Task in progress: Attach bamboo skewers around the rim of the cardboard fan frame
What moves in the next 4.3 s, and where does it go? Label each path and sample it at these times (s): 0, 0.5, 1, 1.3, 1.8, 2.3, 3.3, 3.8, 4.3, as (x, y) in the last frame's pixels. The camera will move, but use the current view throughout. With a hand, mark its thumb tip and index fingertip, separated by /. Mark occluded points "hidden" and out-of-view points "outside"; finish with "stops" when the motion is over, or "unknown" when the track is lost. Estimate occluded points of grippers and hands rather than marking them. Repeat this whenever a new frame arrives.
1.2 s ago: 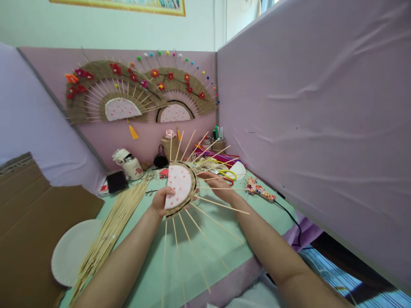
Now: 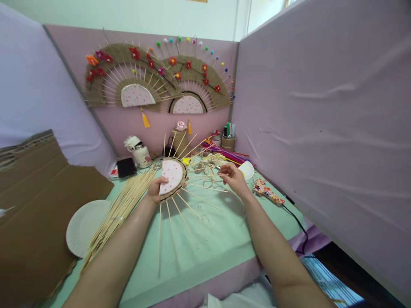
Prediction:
cardboard fan frame with bamboo skewers: (172, 177) (170, 177) (173, 179) (191, 187) (200, 193) (185, 186) (191, 196) (186, 194) (175, 187)
small orange-handled scissors: (222, 172) (223, 171) (225, 173) (225, 171) (221, 173) (220, 175) (220, 174) (224, 171) (232, 175)
left hand: (169, 182)/(181, 171) (166, 182)/(177, 169) (169, 186)/(184, 175) (184, 195)/(202, 185) (192, 197)/(209, 188) (179, 179)/(192, 173) (184, 187)/(200, 180) (182, 184)/(199, 179) (174, 179)/(189, 173)
right hand: (219, 174)/(221, 170) (222, 172)/(223, 171) (226, 168)/(226, 169) (223, 168)/(224, 170) (217, 172)/(218, 175) (215, 174)/(216, 176) (216, 172)/(217, 175) (220, 171)/(221, 170) (239, 166)/(240, 160)

